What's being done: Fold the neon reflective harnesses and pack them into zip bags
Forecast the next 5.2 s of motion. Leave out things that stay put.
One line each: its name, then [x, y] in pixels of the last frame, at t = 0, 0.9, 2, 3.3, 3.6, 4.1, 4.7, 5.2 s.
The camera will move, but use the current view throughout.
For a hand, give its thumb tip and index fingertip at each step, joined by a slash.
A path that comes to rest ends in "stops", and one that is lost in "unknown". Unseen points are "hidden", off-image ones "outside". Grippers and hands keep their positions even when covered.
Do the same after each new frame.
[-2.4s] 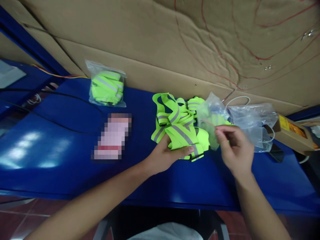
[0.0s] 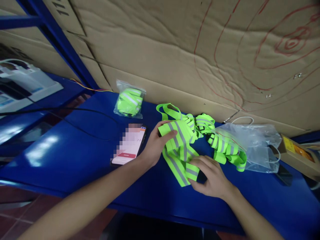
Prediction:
neon reflective harness with black buckle: [180, 152] [181, 155] [196, 164] [189, 154] [187, 176] [207, 183] [206, 182] [199, 186]
left hand: [179, 131]/[172, 125] [183, 136]/[178, 126] [183, 163]/[193, 144] [176, 137]/[175, 125] [191, 166]/[192, 153] [189, 151]/[194, 138] [180, 153]/[187, 147] [191, 150]/[189, 140]
right hand: [192, 177]/[189, 165] [199, 157]/[195, 152] [209, 148]/[203, 151] [206, 151]/[211, 139] [196, 176]/[196, 169] [208, 157]/[205, 155] [206, 156]/[209, 141] [192, 167]/[198, 144]

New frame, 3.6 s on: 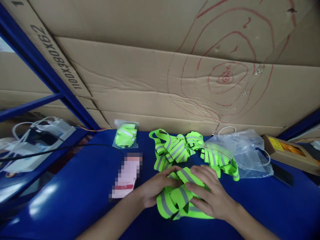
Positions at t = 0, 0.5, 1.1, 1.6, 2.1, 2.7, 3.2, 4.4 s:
neon reflective harness with black buckle: [181, 195] [200, 198] [200, 198] [194, 205] [198, 210] [192, 201] [195, 197] [196, 213]
left hand: [182, 184]/[184, 172] [178, 170]/[182, 156] [173, 173]/[178, 166] [181, 168]/[180, 159] [186, 192]/[189, 171] [175, 177]/[182, 174] [171, 172]/[178, 169] [184, 191]/[187, 177]
right hand: [192, 195]/[187, 186] [197, 171]/[196, 171] [197, 172]/[197, 156] [187, 186]/[187, 161] [195, 175]/[194, 176] [192, 183]/[198, 159] [205, 172]/[203, 158] [193, 180]/[184, 168]

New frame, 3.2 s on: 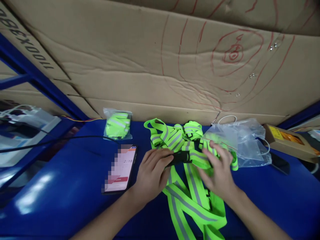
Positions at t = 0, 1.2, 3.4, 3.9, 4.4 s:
neon reflective harness with black buckle: [193, 190] [194, 206] [208, 216] [214, 225] [221, 236]
left hand: [168, 165]/[175, 161] [181, 183]/[184, 170] [78, 202]/[96, 179] unknown
right hand: [204, 164]/[202, 150] [191, 172]/[182, 160] unknown

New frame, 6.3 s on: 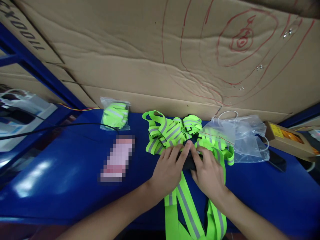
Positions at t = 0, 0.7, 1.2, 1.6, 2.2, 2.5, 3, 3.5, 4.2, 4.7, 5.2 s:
neon reflective harness with black buckle: [193, 197] [190, 198] [191, 200] [195, 193] [199, 191] [200, 188] [202, 189] [198, 189] [195, 187] [198, 186] [184, 184]
left hand: [175, 162]/[190, 143] [176, 165]/[175, 146] [178, 171]/[177, 153] [190, 187]/[185, 135] [192, 164]/[181, 161] [197, 170]/[190, 163] [191, 165]/[187, 154] [185, 159]/[181, 160] [193, 169]/[186, 140] [197, 182]/[197, 156] [170, 144]/[167, 135]
right hand: [196, 165]/[189, 142] [188, 198]/[186, 152] [196, 197]/[195, 183] [219, 175]/[200, 161] [215, 158]/[202, 151] [210, 165]/[203, 157] [212, 160]/[202, 151] [204, 164]/[198, 159] [213, 156]/[203, 157] [223, 157]/[217, 170] [207, 156]/[195, 163]

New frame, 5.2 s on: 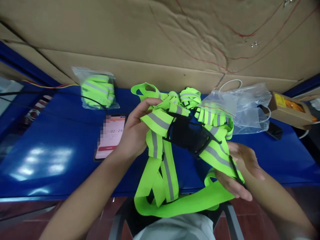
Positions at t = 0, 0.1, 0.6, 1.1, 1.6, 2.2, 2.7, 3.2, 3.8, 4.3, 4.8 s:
neon reflective harness with black buckle: [182, 157] [184, 157] [194, 158] [196, 163] [192, 161] [191, 162] [187, 166] [192, 161] [200, 161] [201, 161] [195, 161]
left hand: [164, 116]/[160, 107] [167, 119]/[164, 106] [175, 150]/[192, 146] [186, 165]/[195, 176] [199, 149]/[201, 150] [201, 153]/[201, 140] [198, 153]/[200, 145] [205, 162]/[206, 163] [212, 186]/[221, 183] [194, 162]/[202, 133] [195, 145]/[202, 145]
right hand: [207, 129]/[193, 137] [211, 135]/[196, 142] [221, 145]/[203, 148] [228, 154]/[218, 172] [203, 144]/[190, 131] [200, 144]/[183, 137] [194, 141]/[190, 131] [200, 129]/[198, 135] [208, 122]/[206, 122] [210, 139]/[207, 130] [208, 137]/[197, 112]

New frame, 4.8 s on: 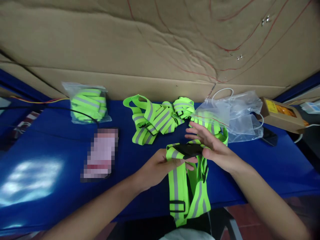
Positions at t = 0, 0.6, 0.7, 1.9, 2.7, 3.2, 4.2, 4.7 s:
neon reflective harness with black buckle: [189, 179] [184, 177] [184, 177] [186, 175] [182, 176] [188, 181] [172, 169] [168, 162]
left hand: [188, 160]/[196, 159] [186, 157]/[187, 162] [189, 161]/[191, 153] [190, 174]/[190, 169] [190, 160]/[189, 146] [198, 184]/[209, 168] [166, 132]/[175, 130] [153, 120]/[160, 117]
right hand: [201, 153]/[190, 124] [193, 160]/[183, 135] [192, 160]/[183, 137] [198, 149]/[191, 132] [193, 163]/[182, 136] [198, 159]/[193, 148] [187, 151]/[193, 153] [179, 164]/[183, 160]

